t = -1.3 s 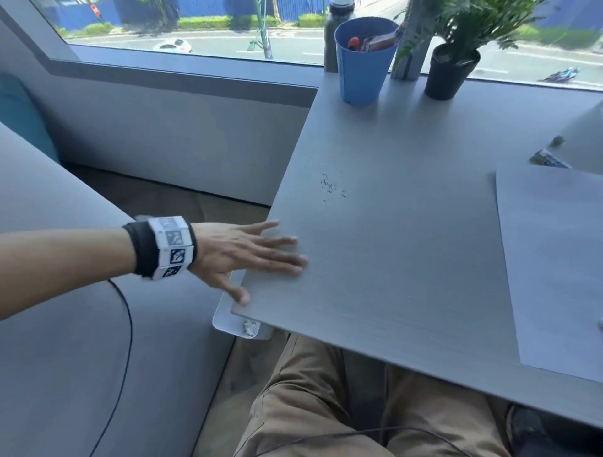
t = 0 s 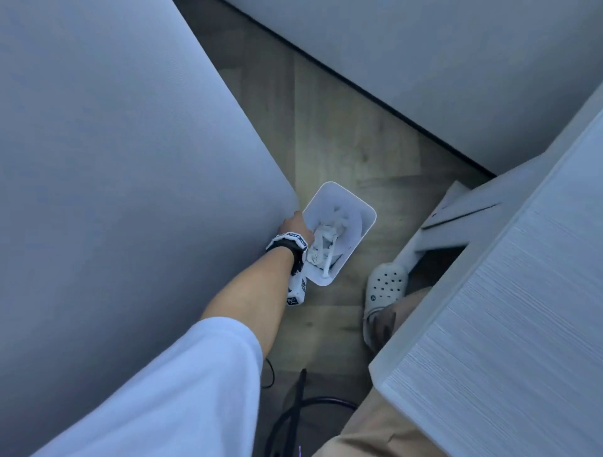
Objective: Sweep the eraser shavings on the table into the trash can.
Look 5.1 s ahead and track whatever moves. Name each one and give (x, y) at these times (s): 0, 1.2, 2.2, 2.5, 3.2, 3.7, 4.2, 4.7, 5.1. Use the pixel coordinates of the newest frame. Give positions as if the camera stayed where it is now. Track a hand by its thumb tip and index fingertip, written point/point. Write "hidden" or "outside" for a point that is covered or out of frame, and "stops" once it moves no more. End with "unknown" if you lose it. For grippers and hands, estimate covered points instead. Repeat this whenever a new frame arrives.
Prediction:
white plastic trash can: hidden hidden (431, 145) (431, 146) (416, 172) (409, 181) (407, 167) (390, 206) (374, 229)

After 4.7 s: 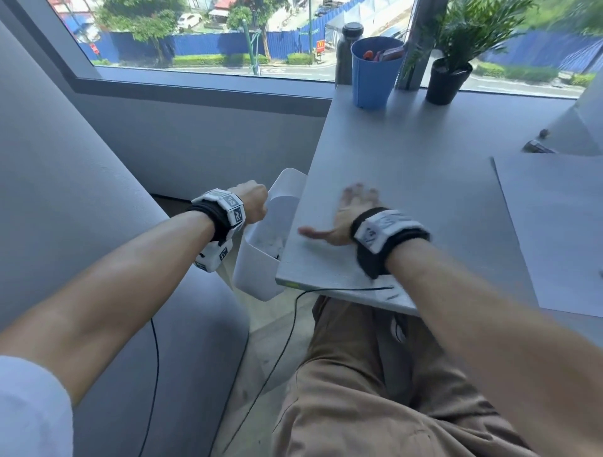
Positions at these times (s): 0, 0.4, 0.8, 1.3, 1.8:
left hand: (258, 206)/(254, 210) (250, 218)/(243, 222) unknown
right hand: (300, 230)/(349, 188) (268, 287)/(287, 218) unknown

